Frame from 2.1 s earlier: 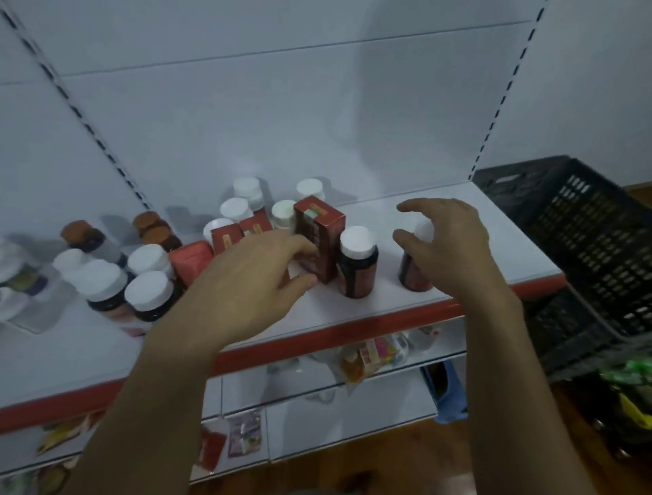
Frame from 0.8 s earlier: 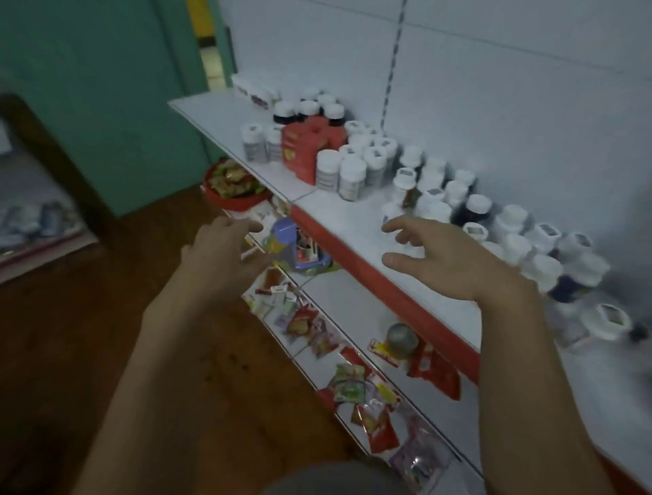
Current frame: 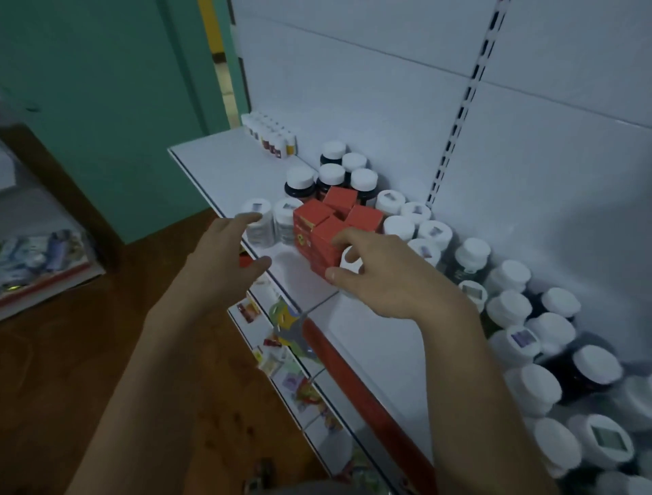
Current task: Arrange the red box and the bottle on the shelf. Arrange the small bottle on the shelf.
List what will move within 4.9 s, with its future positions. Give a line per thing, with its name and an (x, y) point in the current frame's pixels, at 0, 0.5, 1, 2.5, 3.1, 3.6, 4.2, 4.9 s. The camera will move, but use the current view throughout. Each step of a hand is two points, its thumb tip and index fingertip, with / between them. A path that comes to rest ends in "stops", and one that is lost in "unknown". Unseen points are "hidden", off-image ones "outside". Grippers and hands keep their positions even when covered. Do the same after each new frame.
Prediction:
white jar with barcode lid: (259, 223) (259, 208) (290, 178) hidden hidden hidden hidden (304, 183)
white jar with barcode lid: (286, 219) (286, 219) (292, 211) hidden hidden hidden hidden (299, 217)
small white bottle with orange label: hidden hidden hidden outside outside outside outside (281, 117)
small white bottle with orange label: hidden hidden hidden outside outside outside outside (351, 151)
left hand: (272, 260)/(260, 216) (263, 212)/(273, 189) (288, 190)/(300, 166) (608, 378)/outside outside outside outside (275, 86)/(285, 90)
right hand: (327, 269)/(330, 248) (293, 193)/(299, 177) (279, 213)/(296, 199) outside outside outside outside (353, 137)/(345, 131)

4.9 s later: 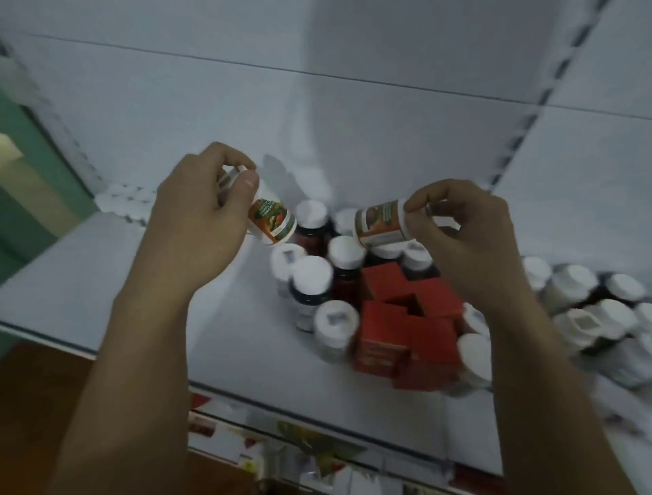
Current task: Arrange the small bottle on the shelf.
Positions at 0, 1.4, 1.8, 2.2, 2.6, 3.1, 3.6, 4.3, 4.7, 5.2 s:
white jar with barcode lid: (286, 266) (286, 266) (286, 266) (286, 266) (286, 266) (286, 266) (275, 267) (648, 309) outside outside
small white bottle with orange label: (263, 212) (186, 253) (206, 239) (207, 239) (202, 238) (206, 238) (206, 238) (206, 238) hidden hidden
small white bottle with orange label: (385, 223) (219, 212) (219, 212) (219, 212) (219, 212) (219, 212) (219, 212) (219, 212) hidden hidden
large dark bottle with white cap: (310, 291) (310, 291) (310, 291) (310, 291) (310, 291) (310, 291) (301, 289) outside outside outside
left hand: (247, 172)/(257, 170) (192, 267)/(184, 235) (179, 280)/(182, 260) (177, 282)/(182, 262) (178, 279)/(183, 260) (208, 295)/(215, 285) (282, 287)/(286, 256) outside outside outside
right hand: (412, 213)/(412, 210) (189, 256)/(161, 240) (211, 234)/(194, 219) (214, 234)/(196, 221) (208, 238)/(191, 213) (305, 239)/(299, 226) (296, 287)/(290, 250) outside outside outside

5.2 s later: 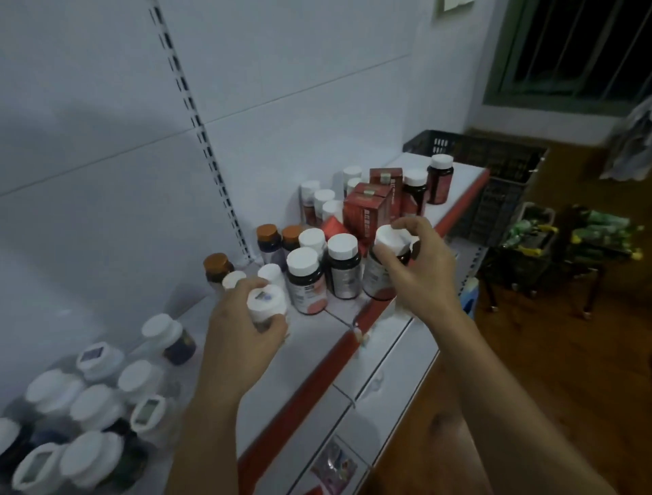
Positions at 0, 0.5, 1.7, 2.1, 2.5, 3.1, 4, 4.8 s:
large dark bottle with white cap: (386, 263) (372, 247) hidden (370, 244) (370, 244) hidden hidden hidden
white bottle with small blue label: (234, 281) (234, 281) (176, 313) (136, 341) (30, 402) outside (89, 399) hidden
white bottle with dark blue label: (272, 277) (272, 277) (230, 273) (212, 329) (209, 341) (207, 341) stops
left hand: (280, 319)/(272, 285) (286, 306)/(276, 282) (143, 309)/(158, 291) (98, 363)/(101, 335) outside outside (67, 411)/(86, 382) unknown
right hand: (377, 245)/(392, 228) (370, 227)/(376, 218) (225, 260)/(219, 258) (223, 320)/(197, 321) (206, 336)/(186, 342) (87, 415)/(74, 394) (116, 354)/(110, 338) outside

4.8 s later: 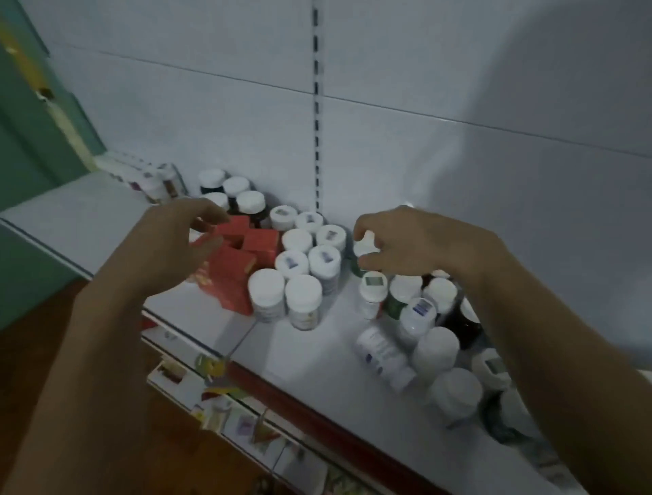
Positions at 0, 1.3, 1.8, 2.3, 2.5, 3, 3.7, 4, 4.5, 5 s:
red box with yellow cartoon: (207, 260) (374, 232) outside outside stops
red box with yellow cartoon: (261, 246) (535, 287) outside outside outside stops
white bottle with blue barcode cap: (385, 357) (385, 357) (385, 357) (385, 357) (385, 357) (385, 357) (385, 357) (387, 361) (322, 303) (337, 296)
small white bottle with orange label: (373, 294) (373, 294) (373, 294) (373, 294) (373, 294) (373, 294) (373, 294) (373, 294) (369, 286) (468, 265)
left hand: (223, 240)/(232, 225) (383, 230)/(388, 192) outside outside outside (486, 292)/(519, 292) (381, 315)/(405, 310) (381, 377)/(410, 347) (325, 321)/(341, 291) (358, 283)/(382, 262)
right hand: (356, 261)/(354, 239) (533, 282)/(593, 239) outside outside outside (583, 340)/(568, 315) (486, 346)/(474, 321) (450, 296)/(443, 281) (367, 287)/(359, 261) (468, 244)/(485, 236)

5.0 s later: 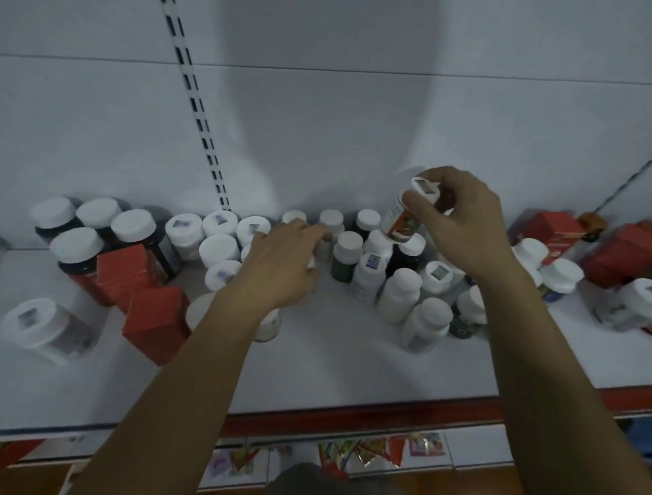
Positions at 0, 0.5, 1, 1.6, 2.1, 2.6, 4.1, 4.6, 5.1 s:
white bottle with blue barcode cap: (304, 284) (307, 271) stops
small white bottle with orange label: (410, 209) (445, 217) (447, 215) (400, 213) (157, 221) outside outside stops
white bottle with blue and red label: (331, 223) (326, 228) (320, 234) (275, 206) outside outside (10, 208) (405, 223) (592, 245)
dark bottle with red label and white cap: (55, 217) (55, 217) (55, 217) (55, 217) (55, 217) (55, 217) (85, 128) (514, 185) outside
left hand: (314, 265)/(328, 235) (327, 221)/(346, 215) (301, 218)/(333, 209) (245, 192)/(272, 170) outside outside outside (416, 215)/(428, 188) (616, 242)/(637, 214)
right hand: (409, 190)/(417, 178) (454, 199)/(457, 188) (460, 197)/(458, 183) (410, 190)/(409, 180) (152, 200)/(139, 182) outside (100, 96)/(122, 59) (543, 150)/(580, 106) outside

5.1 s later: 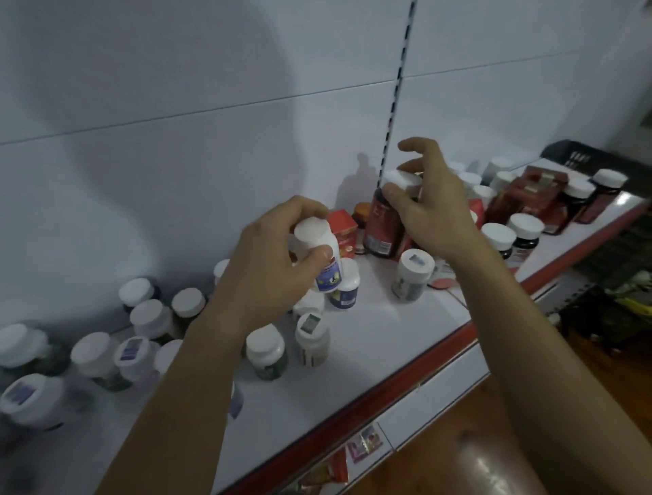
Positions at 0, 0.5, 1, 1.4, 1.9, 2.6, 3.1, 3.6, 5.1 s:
white bottle with blue and red label: (319, 254) (384, 292) (373, 309) (373, 309) (373, 309) (373, 309) hidden hidden hidden
dark bottle with red label and white cap: (388, 216) (381, 229) (381, 229) (381, 229) (381, 229) (381, 229) hidden hidden hidden
small white bottle with orange label: (312, 338) (312, 338) (312, 338) (312, 338) (312, 338) (240, 287) outside outside outside
white bottle with purple label: (219, 392) (219, 392) (219, 392) (219, 392) (219, 391) (196, 388) hidden hidden hidden
left hand: (325, 249)/(329, 219) (375, 291)/(398, 270) (287, 287)/(298, 261) (256, 316)/(260, 304) (227, 406)/(239, 348) (97, 385)/(97, 354) outside outside outside
right hand: (389, 184)/(402, 146) (385, 212)/(381, 197) (347, 264)/(342, 250) (306, 287)/(304, 264) (293, 269)/(307, 261) (238, 288)/(222, 274) outside outside outside

